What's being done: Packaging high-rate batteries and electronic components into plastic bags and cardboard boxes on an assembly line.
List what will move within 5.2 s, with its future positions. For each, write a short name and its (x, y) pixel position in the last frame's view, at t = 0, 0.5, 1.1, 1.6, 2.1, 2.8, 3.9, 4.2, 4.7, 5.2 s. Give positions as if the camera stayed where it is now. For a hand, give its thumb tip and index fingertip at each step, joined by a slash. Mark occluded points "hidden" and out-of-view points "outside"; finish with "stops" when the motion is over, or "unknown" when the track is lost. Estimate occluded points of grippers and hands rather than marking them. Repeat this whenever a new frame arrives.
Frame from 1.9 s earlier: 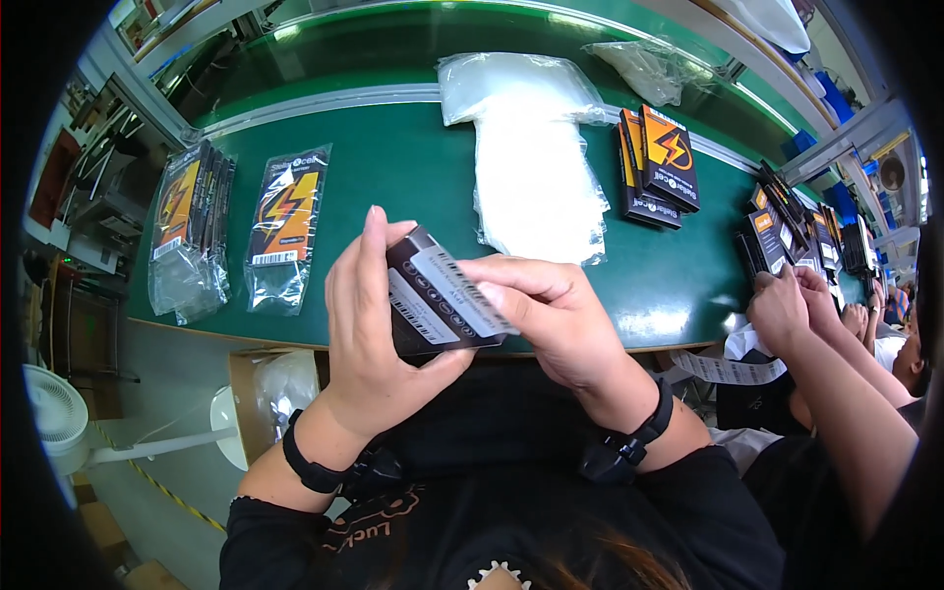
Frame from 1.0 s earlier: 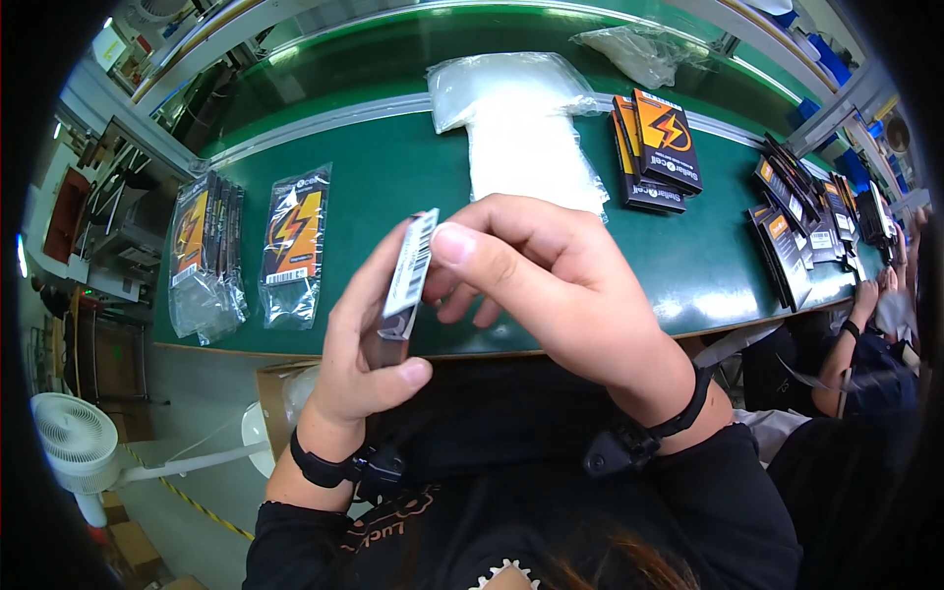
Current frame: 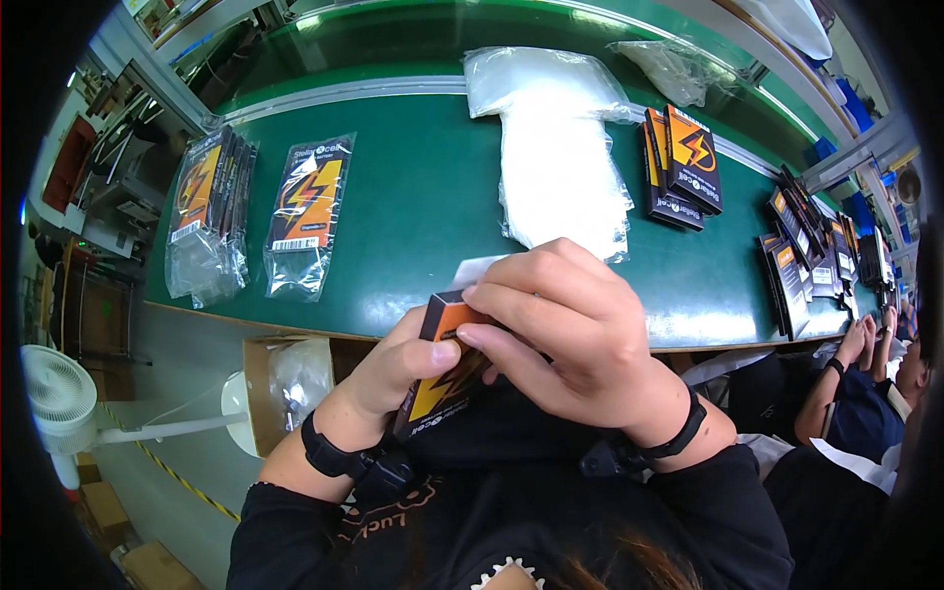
black and orange battery box: (443, 361) (441, 351) (442, 358) (446, 372) (445, 396) (458, 410) (447, 379) (451, 380) (454, 399) (453, 369)
left hand: (452, 347)/(507, 317) (452, 333)/(513, 307) (441, 335)/(510, 324) (466, 348)/(521, 340) (465, 365)/(525, 394) (460, 373)/(536, 428) (459, 362)/(525, 358) (471, 361)/(529, 358) (489, 376)/(531, 377) (464, 339)/(529, 334)
right hand: (485, 332)/(481, 302) (510, 295)/(489, 273) (518, 316)/(484, 290) (520, 312)/(490, 291) (530, 342)/(514, 319) (530, 380)/(514, 350) (506, 335)/(493, 310) (506, 334)/(497, 311) (519, 357)/(506, 338) (516, 328)/(482, 283)

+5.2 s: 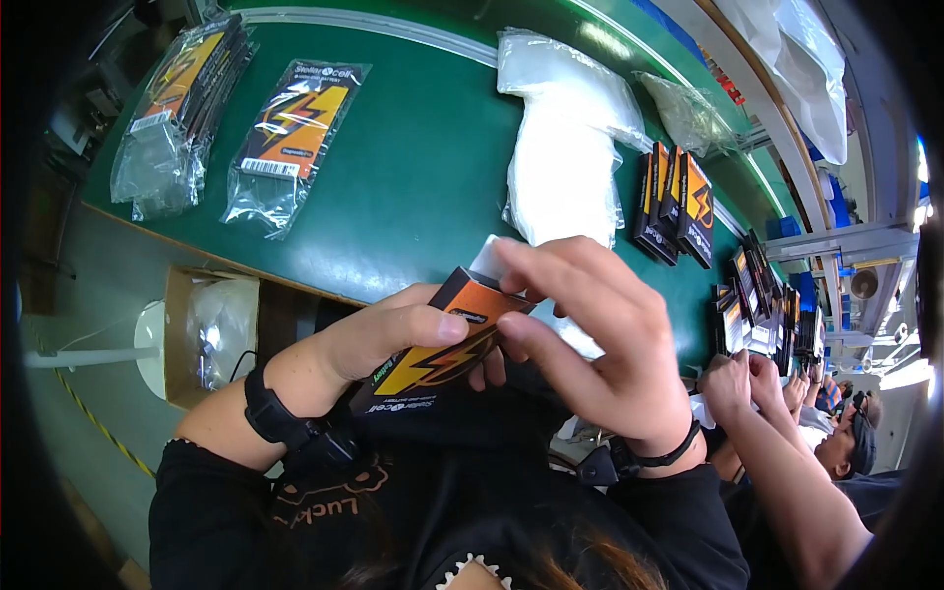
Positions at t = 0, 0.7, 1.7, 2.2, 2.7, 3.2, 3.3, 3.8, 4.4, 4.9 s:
black and orange battery box: (440, 350) (436, 332) (430, 318) (437, 365) (449, 362) (448, 368) (461, 376) (650, 310) (676, 315) (634, 283)
left hand: (464, 318)/(513, 325) (432, 284)/(504, 305) (430, 288)/(500, 270) (445, 355)/(514, 350) (420, 396)/(499, 351) (434, 399)/(512, 356) (468, 369)/(527, 366) (536, 250)/(558, 218) (561, 298)/(608, 248) (635, 364)/(673, 323)
right hand: (522, 318)/(507, 262) (514, 278)/(511, 263) (522, 320)/(512, 270) (480, 335)/(475, 305) (531, 388)/(492, 303) (503, 371)/(493, 325) (511, 367)/(506, 306) (688, 336)/(708, 306) (676, 325)/(691, 276) (683, 285)/(656, 239)

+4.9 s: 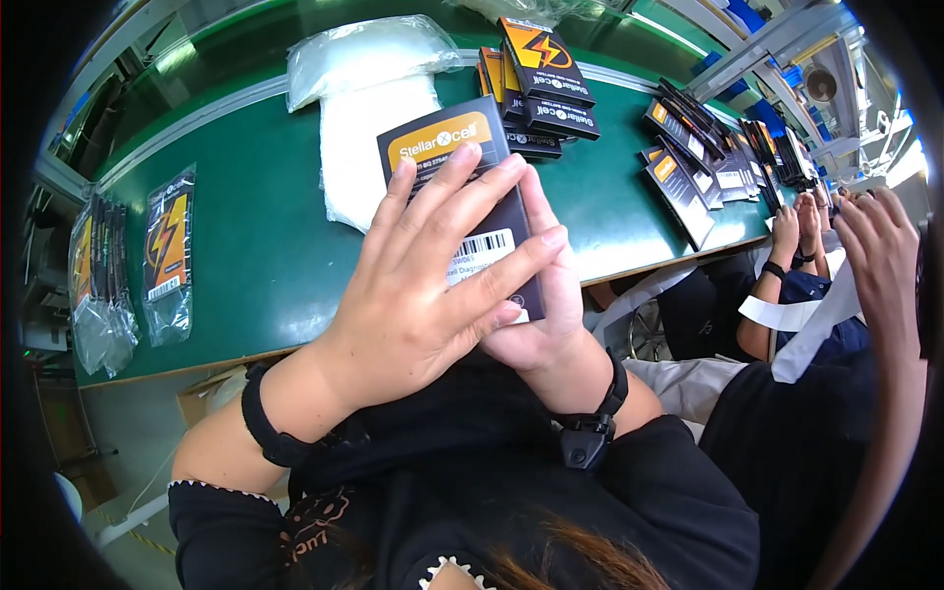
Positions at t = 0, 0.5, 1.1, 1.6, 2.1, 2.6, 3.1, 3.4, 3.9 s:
black and orange battery box: (460, 214) (519, 214) (472, 227) (468, 235) (550, 191) (512, 253) (433, 292) (443, 294) (416, 212)
clear plastic bag: hidden hidden hidden hidden hidden (391, 158) (387, 156) (388, 155) (406, 184)
left hand: (505, 301)/(533, 231) (379, 244)/(400, 220) (483, 298)/(503, 226) (454, 314)/(488, 243) (444, 278)/(460, 207) (361, 217)/(372, 207) (358, 230)/(369, 213) (363, 229)/(364, 215) (339, 199)/(343, 191)
right hand: (543, 179)/(466, 153) (587, 171)/(485, 155) (528, 185)/(458, 181) (516, 181)/(446, 181) (625, 159)/(529, 144) (539, 215)/(501, 203) (446, 255)/(414, 222) (458, 246)/(421, 222) (442, 181)/(447, 178)

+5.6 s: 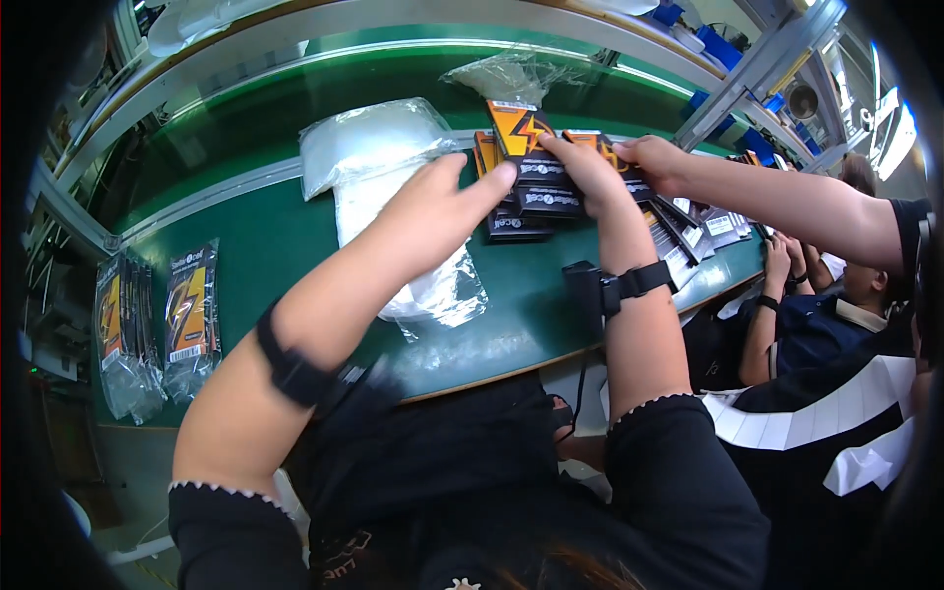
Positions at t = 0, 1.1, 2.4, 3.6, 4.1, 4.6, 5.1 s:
stack of black and orange battery boxes: (524, 170) (595, 245) (547, 293) hidden (535, 253) stops
black and orange battery box: hidden hidden hidden (507, 335) (435, 383) (408, 401) (404, 380)
clear plastic bag: hidden hidden hidden (396, 256) (395, 259) (382, 267) (351, 306)
left hand: (496, 176)/(460, 175) (568, 322)/(555, 160) (500, 321)/(548, 227) (387, 330)/(384, 323) (351, 311)/(347, 307) (333, 322)/(335, 313) (320, 340)/(331, 318)
right hand: (541, 133)/(530, 154) (569, 331)/(618, 218) (552, 346)/(561, 226) (532, 330)/(510, 257) (440, 364)/(416, 313) (414, 382)/(381, 331) (410, 374)/(402, 310)

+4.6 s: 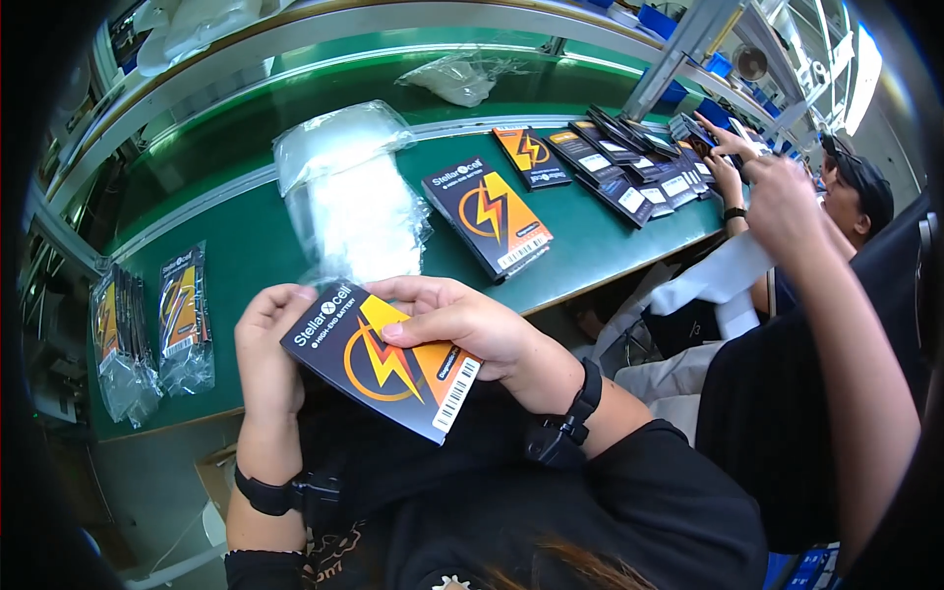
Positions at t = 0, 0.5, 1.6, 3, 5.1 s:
stack of black and orange battery boxes: (488, 218) (488, 218) (488, 218) (488, 218) (433, 226)
black and orange battery box: (383, 358) (384, 350) (246, 360) (164, 308) (170, 289)
clear plastic bag: (351, 243) (329, 285) (223, 331) (163, 322) (170, 306)
left hand: (310, 297)/(312, 290) (301, 319)/(309, 297) (230, 352)/(246, 317) (168, 328)/(151, 300) (427, 282)/(420, 260)
right hand: (384, 333)/(355, 299) (384, 337)/(373, 284) (299, 417)/(277, 271) (456, 345)/(410, 292) (431, 244)/(479, 176)

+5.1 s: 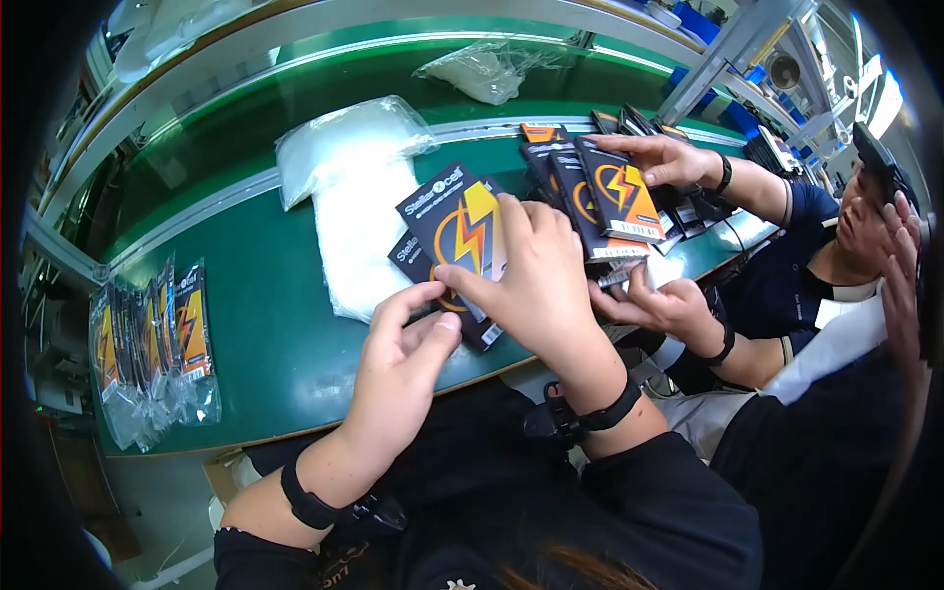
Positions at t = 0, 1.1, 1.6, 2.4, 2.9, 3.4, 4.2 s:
stack of black and orange battery boxes: (454, 251) (467, 232) (474, 238) (498, 259) (495, 259) (507, 210) (473, 120)
stack of black and orange battery boxes: (597, 199) (597, 199) (597, 199) (567, 218) (565, 221) (572, 196) (538, 146)
left hand: (449, 320)/(441, 289) (451, 276)/(451, 253) (465, 287)/(457, 251) (480, 299)/(453, 256) (488, 299)/(458, 252) (492, 240)/(473, 208) (465, 118)/(449, 130)
right hand: (453, 272)/(508, 194) (478, 252)/(503, 210) (511, 251)/(522, 220) (560, 166)/(598, 183) (590, 175)/(604, 201) (568, 187)/(595, 193) (505, 118)/(546, 109)

